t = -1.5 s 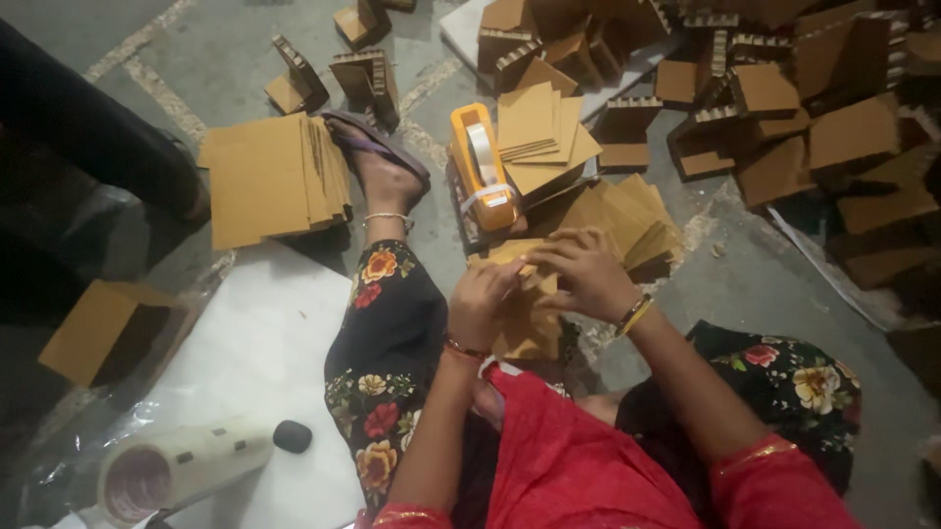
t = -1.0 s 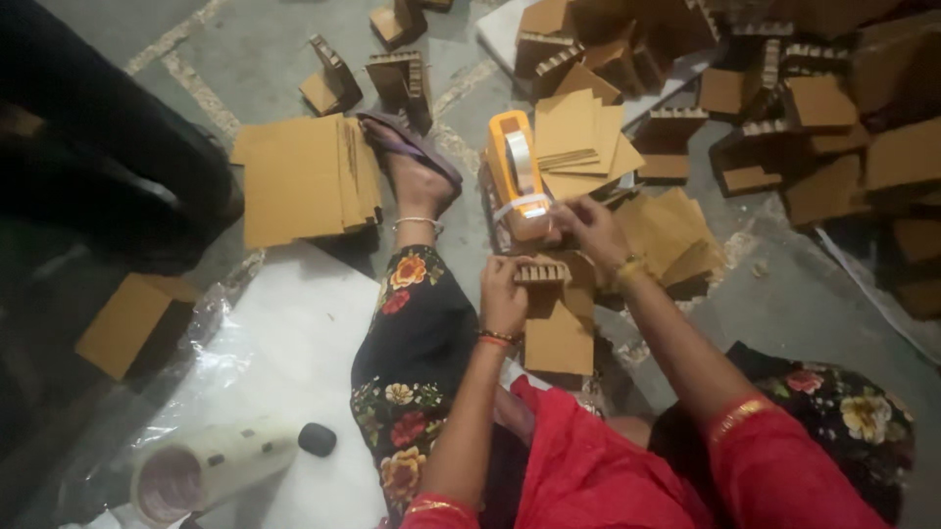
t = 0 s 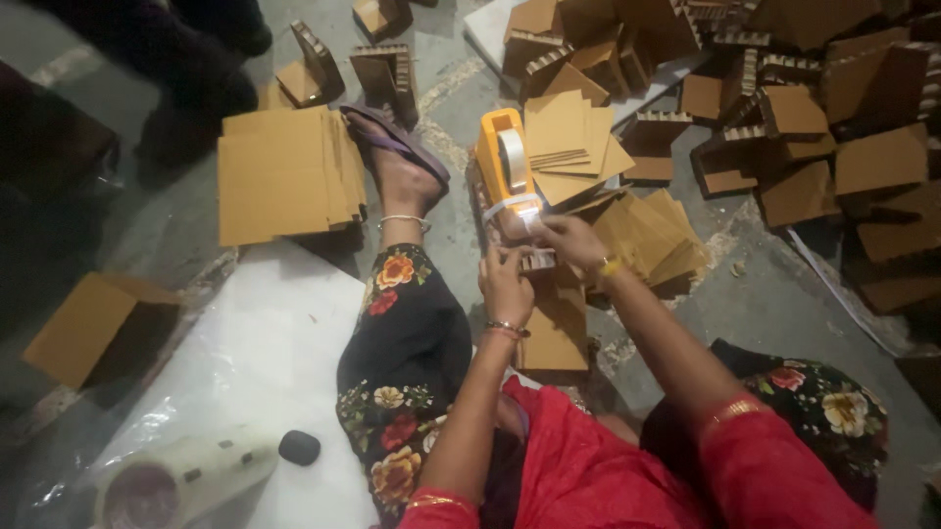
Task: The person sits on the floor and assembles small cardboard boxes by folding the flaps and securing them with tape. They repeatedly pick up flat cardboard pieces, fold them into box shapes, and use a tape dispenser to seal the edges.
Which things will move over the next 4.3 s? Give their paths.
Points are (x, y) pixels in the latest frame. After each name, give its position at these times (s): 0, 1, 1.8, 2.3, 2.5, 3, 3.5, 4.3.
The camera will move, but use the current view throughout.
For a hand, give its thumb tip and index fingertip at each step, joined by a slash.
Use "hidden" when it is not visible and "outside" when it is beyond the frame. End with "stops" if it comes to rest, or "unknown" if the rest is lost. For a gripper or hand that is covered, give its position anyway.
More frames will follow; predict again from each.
honeycomb cardboard corner piece: (538, 282) (608, 348) hidden hidden hidden hidden hidden hidden
honeycomb cardboard corner piece: (653, 145) (653, 145) (653, 145) (661, 146) (684, 125) (581, 329) (555, 342) (568, 329)
left hand: (517, 279)/(529, 254) (575, 329)/(588, 303) (555, 316)/(548, 332) (553, 304)/(548, 323) (552, 310)/(549, 328) (499, 284)/(488, 282) (521, 303)/(512, 259) (530, 315)/(541, 292)
right hand: (532, 237)/(530, 235) (642, 352)/(653, 318) (670, 100)/(688, 75) (677, 140)/(684, 124) (699, 135)/(721, 125) (597, 299)/(582, 280) (575, 323)/(553, 304) (619, 253)/(626, 249)

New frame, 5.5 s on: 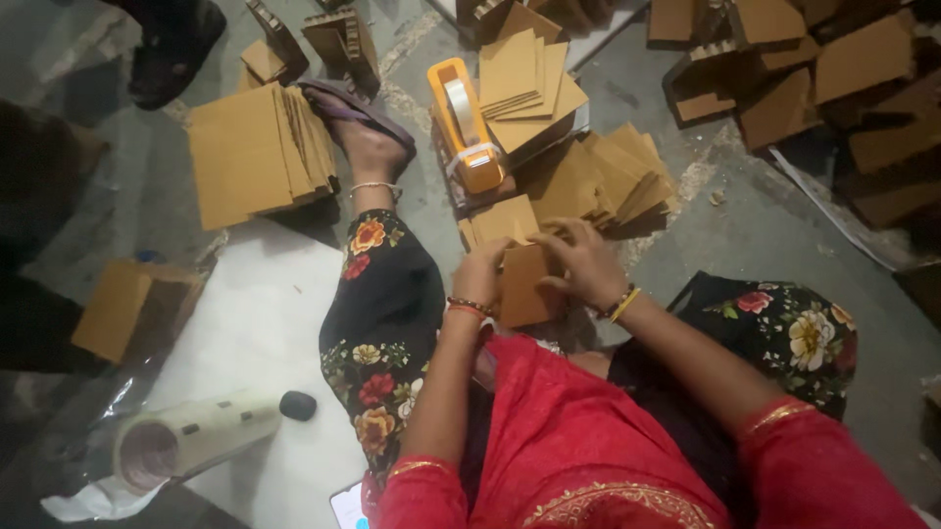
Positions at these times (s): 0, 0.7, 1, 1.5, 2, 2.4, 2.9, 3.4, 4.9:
honeycomb cardboard corner piece: (529, 279) (522, 279) (513, 255) (514, 248) (513, 247) (520, 256) (509, 225) (493, 263) (527, 260)
left hand: (512, 266)/(513, 250) (513, 266)/(509, 243) (479, 254)/(487, 226) (483, 244)/(492, 218) (484, 248)/(490, 212) (483, 248)/(502, 223) (475, 239)/(462, 235) (490, 246)/(485, 211) (491, 253)/(503, 238)
right hand: (543, 282)/(532, 234) (522, 265)/(501, 244) (533, 238)/(537, 216) (507, 185)/(506, 199) (515, 234)/(520, 201) (520, 215)/(522, 217) (539, 254)/(546, 215) (502, 242)/(487, 219) (523, 216)/(535, 214)

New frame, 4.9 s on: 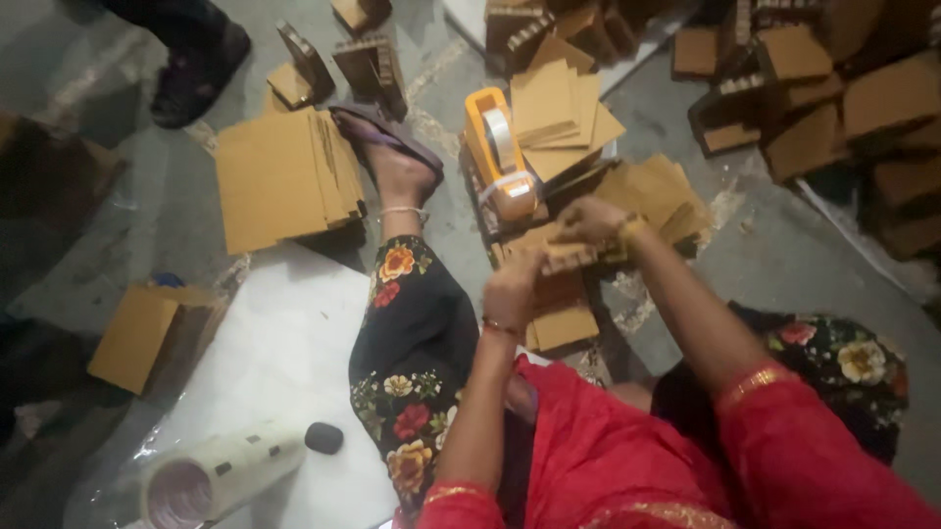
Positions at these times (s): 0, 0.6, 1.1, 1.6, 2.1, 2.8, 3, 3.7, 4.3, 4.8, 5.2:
honeycomb cardboard corner piece: (562, 279) (545, 272) (548, 276) (554, 261) (571, 300) (579, 109) hidden hidden hidden hidden hidden
honeycomb cardboard corner piece: hidden hidden hidden hidden hidden hidden hidden (664, 162) (564, 324) (564, 317) (557, 320)
left hand: (529, 272)/(542, 257) (528, 272)/(528, 233) (534, 255)/(533, 240) (536, 261)/(537, 241) (549, 284)/(555, 268) (558, 285)/(551, 290) (563, 281)/(555, 303) (561, 279)/(553, 300) (531, 277)/(508, 237) (534, 290)/(527, 232) (544, 248)/(552, 232)
right hand: (555, 236)/(566, 234) (552, 265)/(548, 246) (543, 228)/(536, 226) (547, 259)/(553, 220) (562, 257)/(565, 253) (668, 119)/(675, 90) (637, 65)/(641, 54) (691, 140)/(696, 111) (565, 324)/(558, 277) (573, 298)/(570, 282) (570, 306)/(564, 286)

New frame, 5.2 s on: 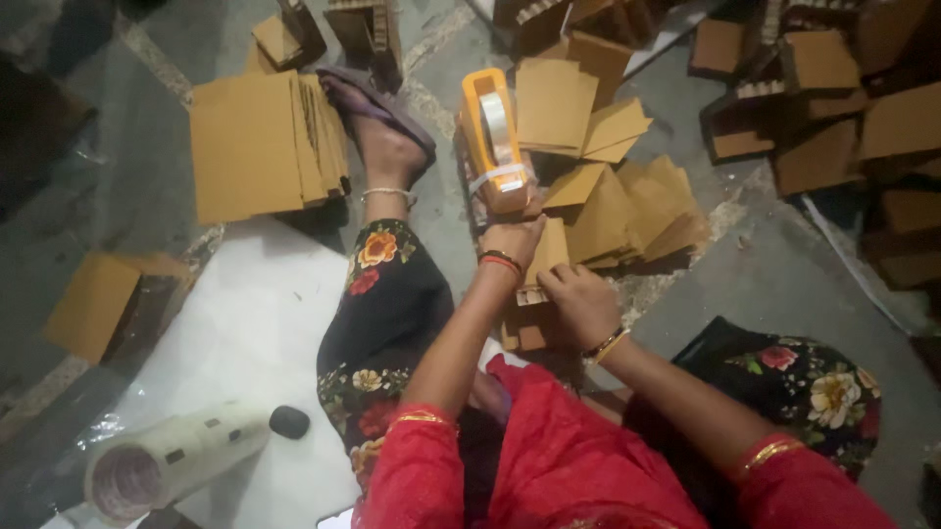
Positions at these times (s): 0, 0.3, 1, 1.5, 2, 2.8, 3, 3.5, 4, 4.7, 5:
honeycomb cardboard corner piece: (535, 317) (538, 318) (542, 305) (561, 307) (534, 294) (545, 310) (547, 311) (536, 304) (535, 270) (546, 263) (550, 258)
flat brown cardboard sheet: hidden hidden hidden (602, 213) (572, 301) (548, 315) (548, 317) (536, 317) hidden hidden hidden
left hand: (530, 235)/(540, 218) (528, 222)/(524, 212) (537, 298)/(531, 269) (529, 291)/(537, 271) (527, 285)/(527, 262) (523, 287)/(527, 271) (513, 287)/(526, 266) (533, 290)/(527, 268) (502, 264)/(517, 240) (514, 257)/(522, 231) (511, 254)/(524, 230)
right hand: (550, 304)/(545, 284) (551, 294)/(538, 265) (544, 300)/(539, 262) (597, 184)/(590, 176) (600, 287)/(608, 265) (543, 312)/(539, 254) (542, 315)/(535, 264) (532, 309)/(532, 277) (542, 257)/(548, 233) (553, 262)/(562, 278) (546, 248)/(558, 220)

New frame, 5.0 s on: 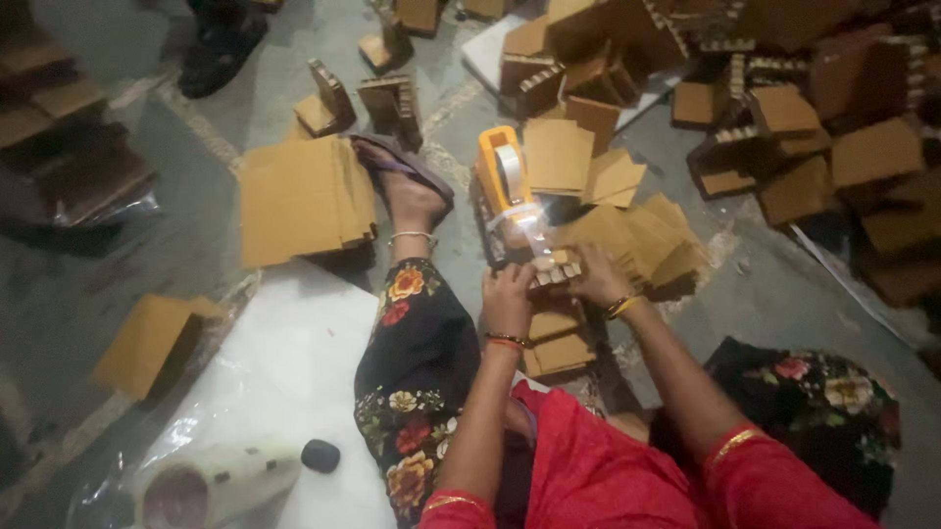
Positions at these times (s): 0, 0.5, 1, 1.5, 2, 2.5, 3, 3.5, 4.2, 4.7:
honeycomb cardboard corner piece: (556, 292) (565, 327) (519, 263) (538, 307) (546, 308) (554, 300) (563, 308) (551, 303) (537, 291) (544, 279)
left hand: (521, 289)/(531, 267) (546, 308)/(555, 297) (499, 279)/(475, 284) (530, 310)/(519, 276) (519, 299)/(534, 276) (529, 291)/(536, 272) (538, 296)/(546, 283) (535, 298)/(540, 262) (516, 288)/(517, 267) (523, 282)/(524, 263)
right hand: (551, 284)/(560, 260) (552, 282)/(551, 270) (539, 301)/(563, 258) (553, 305)/(540, 283) (531, 228)/(533, 227) (555, 286)/(575, 257) (556, 274)/(563, 275) (564, 301)/(551, 270) (523, 215)/(523, 216) (552, 283)/(566, 264)

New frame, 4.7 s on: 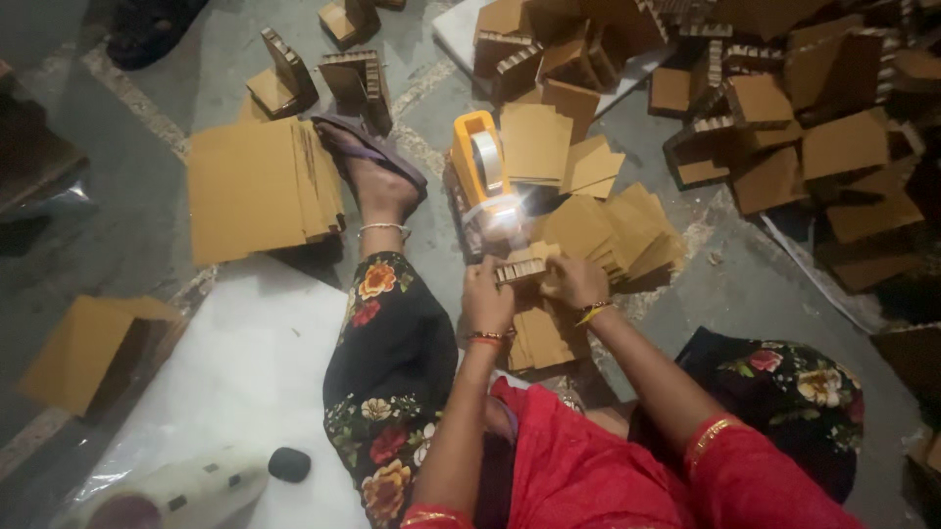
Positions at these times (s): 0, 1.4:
honeycomb cardboard corner piece: (525, 282) (667, 354)
left hand: (503, 286)/(504, 266) (536, 311)/(526, 298)
right hand: (532, 286)/(547, 266) (635, 284)/(644, 275)

